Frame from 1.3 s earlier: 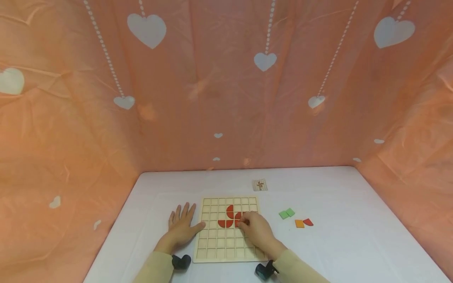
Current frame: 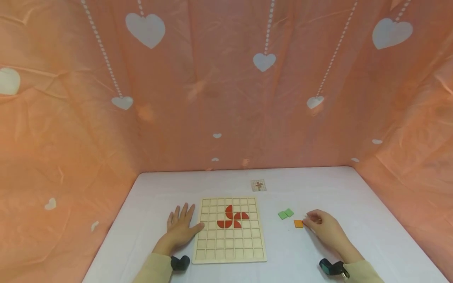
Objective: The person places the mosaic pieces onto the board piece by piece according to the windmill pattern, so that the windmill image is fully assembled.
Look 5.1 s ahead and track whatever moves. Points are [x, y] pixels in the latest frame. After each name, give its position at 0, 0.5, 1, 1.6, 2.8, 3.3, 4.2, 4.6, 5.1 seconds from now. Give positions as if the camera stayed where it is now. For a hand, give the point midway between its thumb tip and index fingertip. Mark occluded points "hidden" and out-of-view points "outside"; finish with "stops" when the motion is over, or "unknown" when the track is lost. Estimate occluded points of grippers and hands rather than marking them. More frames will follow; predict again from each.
red quarter-circle tile: [306, 222] [306, 221] [308, 221] [278, 220] [239, 232] stops
right hand: [302, 219] [303, 223] [304, 223] [278, 219] [238, 232] [237, 228] [287, 215] stops

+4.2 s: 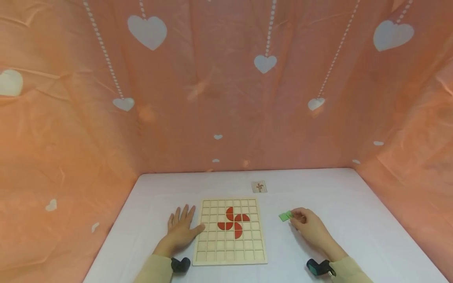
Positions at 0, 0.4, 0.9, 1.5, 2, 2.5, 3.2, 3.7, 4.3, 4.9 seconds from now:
green square tile: [290, 214] [290, 214] [290, 213] [290, 212] [292, 211] [269, 210] [231, 235] stops
right hand: [288, 216] [288, 212] [288, 214] [290, 216] [293, 211] [269, 211] [229, 234] [226, 234] [225, 239] [277, 222]

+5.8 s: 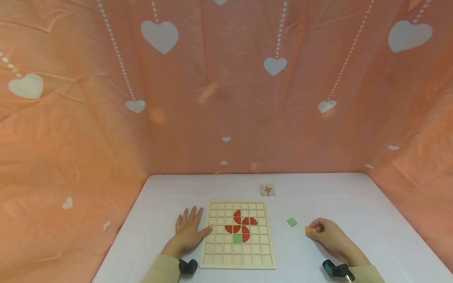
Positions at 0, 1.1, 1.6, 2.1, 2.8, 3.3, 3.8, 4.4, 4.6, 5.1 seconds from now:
orange square tile: [309, 230] [298, 218] [272, 223] [243, 243] [237, 248] stops
right hand: [306, 232] [296, 220] [269, 224] [242, 242] [234, 248] [240, 240] [282, 217] [287, 222] [289, 224] [293, 223]

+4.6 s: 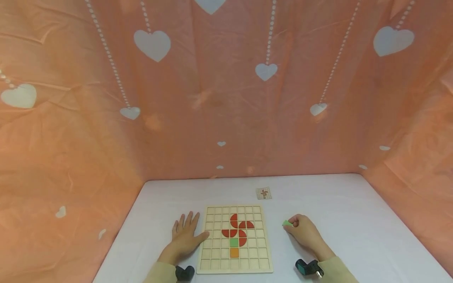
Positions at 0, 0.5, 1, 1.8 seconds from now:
green square tile: [287, 224] [294, 224] [278, 227] [232, 261]
right hand: [285, 226] [290, 226] [274, 226] [229, 261]

